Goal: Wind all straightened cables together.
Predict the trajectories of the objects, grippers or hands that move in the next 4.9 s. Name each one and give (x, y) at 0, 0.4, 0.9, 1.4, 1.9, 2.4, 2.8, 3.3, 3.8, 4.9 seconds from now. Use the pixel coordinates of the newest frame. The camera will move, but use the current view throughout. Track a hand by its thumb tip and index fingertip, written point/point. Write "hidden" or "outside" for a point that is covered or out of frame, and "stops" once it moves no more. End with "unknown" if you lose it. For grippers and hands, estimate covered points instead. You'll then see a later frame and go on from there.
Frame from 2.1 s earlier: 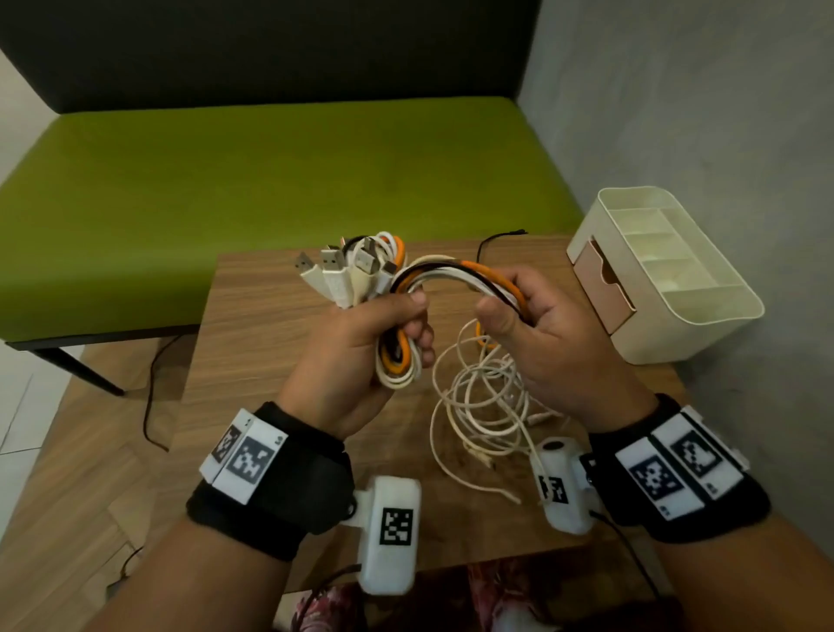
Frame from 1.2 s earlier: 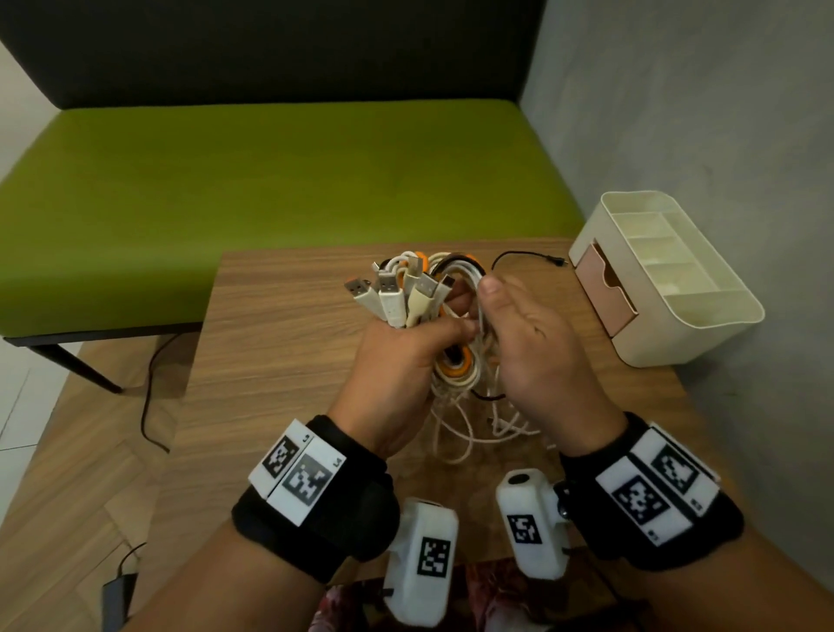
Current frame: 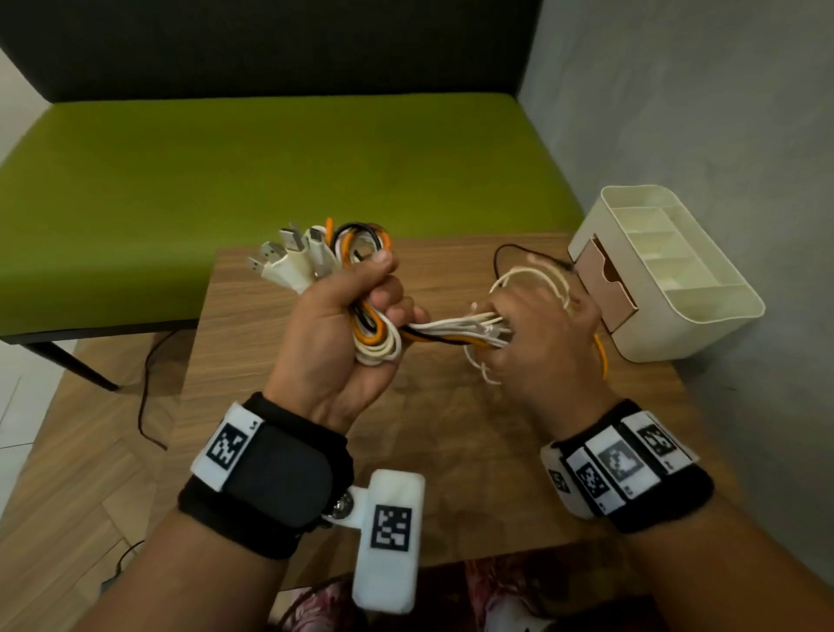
bundle of white, orange and black USB cables: (373, 300) (351, 300) (357, 300) (379, 312) (377, 312) (325, 298) (347, 301) (330, 301) (326, 294) (312, 289)
left hand: (392, 257)/(391, 267) (355, 249)/(353, 258) (361, 248)/(367, 255) (403, 270)/(403, 277) (397, 272)/(401, 278) (333, 248)/(332, 259) (364, 254)/(363, 264) (340, 248)/(340, 259) (329, 240)/(325, 254) (313, 238)/(312, 254)
right hand: (473, 340)/(483, 322) (466, 381)/(456, 300) (441, 338)/(436, 300) (466, 315)/(467, 321) (517, 321)/(511, 341) (539, 340)/(533, 346) (465, 332)/(450, 320) (479, 338)/(479, 332) (534, 296)/(550, 310) (584, 254)/(584, 269)

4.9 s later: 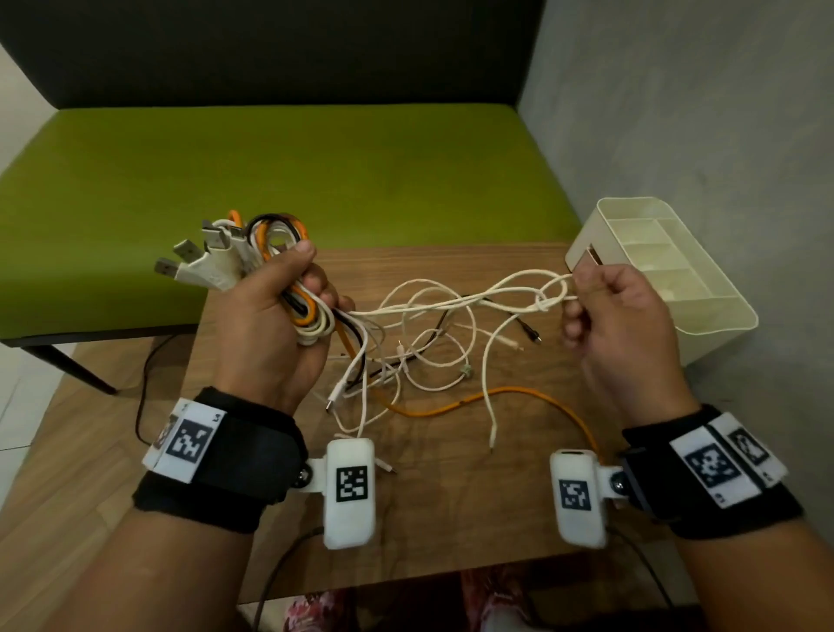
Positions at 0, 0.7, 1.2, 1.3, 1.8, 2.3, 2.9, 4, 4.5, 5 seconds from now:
bundle of white, orange and black USB cables: (310, 297) (339, 302) (318, 299) (321, 300) (312, 299) (312, 299) (319, 300) (403, 318) stops
left hand: (312, 247)/(310, 263) (351, 258)/(351, 266) (321, 249)/(320, 263) (326, 249)/(322, 263) (314, 247)/(311, 261) (313, 250)/(312, 262) (324, 254)/(322, 266) (438, 330)/(426, 321) (437, 335)/(431, 311) (430, 329)/(416, 329)
right hand: (579, 265)/(578, 280) (508, 316)/(519, 291) (530, 319)/(538, 306) (511, 325)/(516, 312) (485, 335)/(486, 343) (528, 320)/(518, 312) (549, 321)/(527, 284) (487, 322)/(480, 317) (476, 347)/(474, 329) (500, 302)/(490, 324)

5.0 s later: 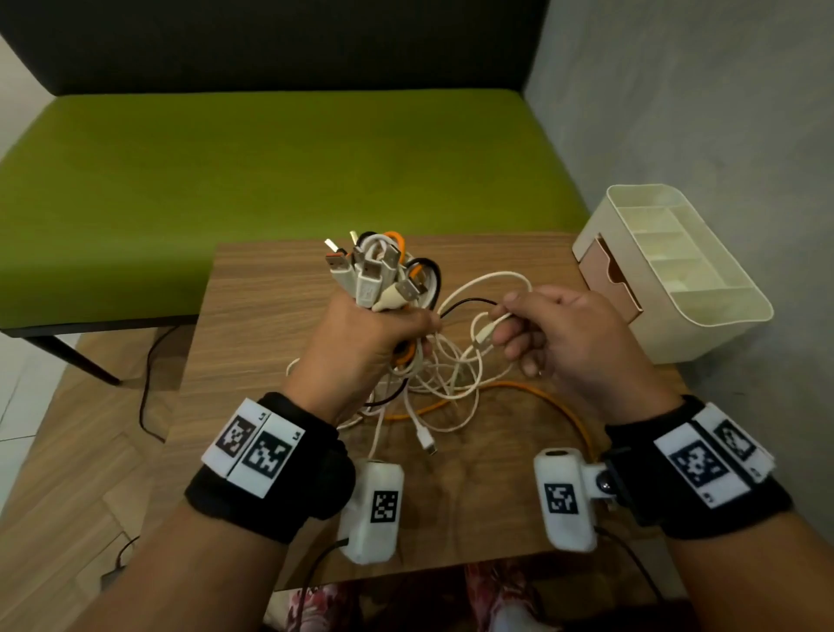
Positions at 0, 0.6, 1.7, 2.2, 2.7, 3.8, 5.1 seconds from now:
bundle of white, orange and black USB cables: (401, 313) (376, 304) (391, 303) (372, 301) (359, 296) (290, 285) (354, 294)
left hand: (434, 320)/(420, 320) (403, 292)/(399, 294) (435, 296)/(430, 288) (416, 289)/(403, 279) (371, 264)/(376, 261) (307, 251)/(310, 247) (385, 276)/(391, 277)
right hand: (507, 292)/(496, 315) (525, 305)/(519, 259) (423, 362)/(431, 344) (469, 335)/(485, 257) (447, 318)/(442, 361) (554, 268)/(534, 286) (449, 283)/(417, 310)

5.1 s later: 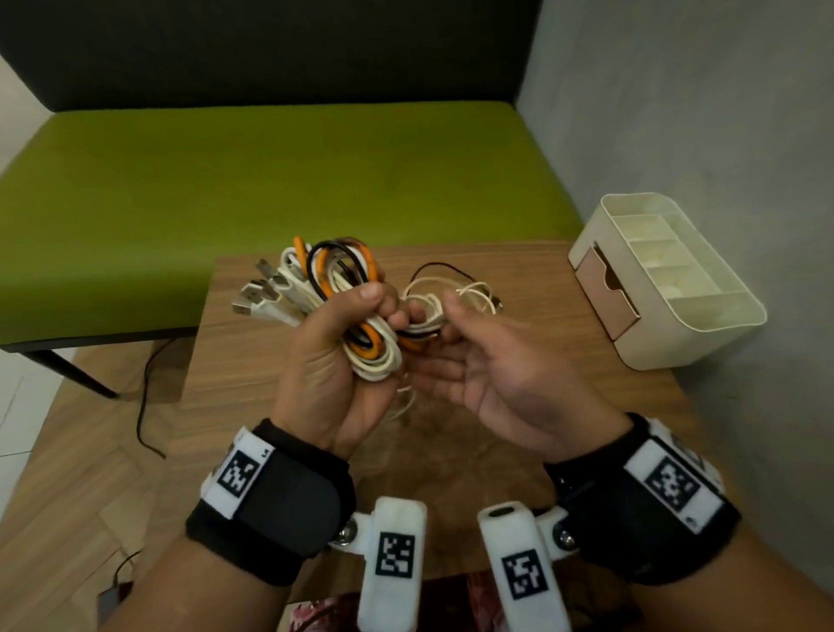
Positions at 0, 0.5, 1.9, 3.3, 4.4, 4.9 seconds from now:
bundle of white, orange and black USB cables: (354, 308) (401, 319) (439, 354) (405, 359) (295, 309) (324, 307)
left hand: (385, 290)/(391, 291) (429, 312)/(440, 299) (478, 390)/(478, 373) (423, 409)/(423, 409) (338, 325)/(376, 307) (350, 314)/(366, 300)
right hand: (447, 296)/(416, 321) (466, 309)/(506, 259) (535, 285)/(486, 259) (435, 401)/(424, 265) (539, 298)/(555, 296) (510, 328)/(550, 242)

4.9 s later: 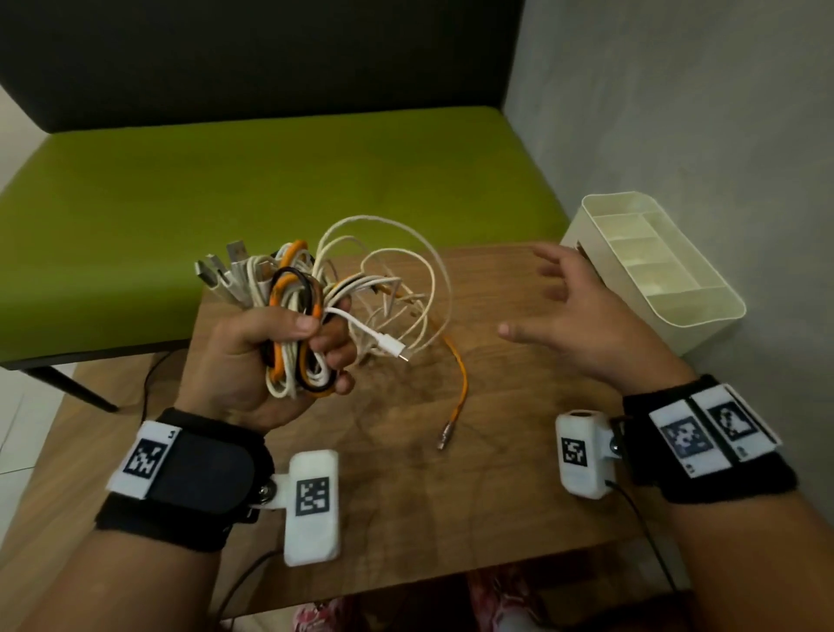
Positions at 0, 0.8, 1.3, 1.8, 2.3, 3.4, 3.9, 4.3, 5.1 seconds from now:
bundle of white, orange and black USB cables: (302, 315) (320, 331) (386, 363) (357, 341) (381, 356) (427, 338) (410, 326) (374, 314) (391, 327)
left hand: (327, 322)/(345, 307) (335, 361)/(349, 343) (415, 412)/(417, 403) (387, 378)/(384, 366) (404, 399)/(421, 376) (470, 365)/(470, 333) (465, 340)/(448, 317) (404, 310)/(404, 307) (423, 338)/(433, 324)
right hand: (490, 330)/(528, 244) (484, 340)/(482, 306) (416, 408)/(390, 290) (418, 346)/(429, 340) (413, 393)/(397, 301) (444, 264)/(419, 270) (496, 257)/(397, 265) (416, 365)/(398, 336) (477, 340)/(445, 273)

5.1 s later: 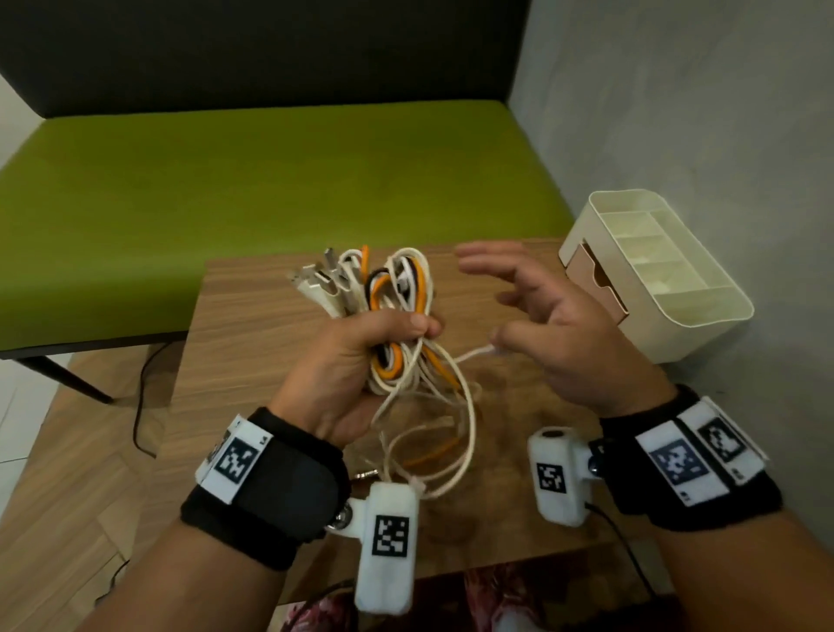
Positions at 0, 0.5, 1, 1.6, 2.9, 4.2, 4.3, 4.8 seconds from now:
bundle of white, orange and black USB cables: (396, 323) (410, 333) (399, 309) (376, 313) (398, 321) (405, 340) (416, 353) (360, 317)
left hand: (429, 335)/(439, 321) (449, 362)/(455, 340) (433, 312)/(429, 299) (408, 305)/(393, 313) (436, 323)/(437, 305) (453, 354)/(467, 339) (460, 370)/(481, 357) (390, 319)/(396, 323)
right hand: (483, 338)/(452, 269) (460, 337)/(462, 340) (407, 403)/(439, 240) (417, 396)/(414, 339) (439, 313)/(435, 266) (452, 345)/(476, 268) (447, 352)/(483, 233) (470, 329)/(464, 332)

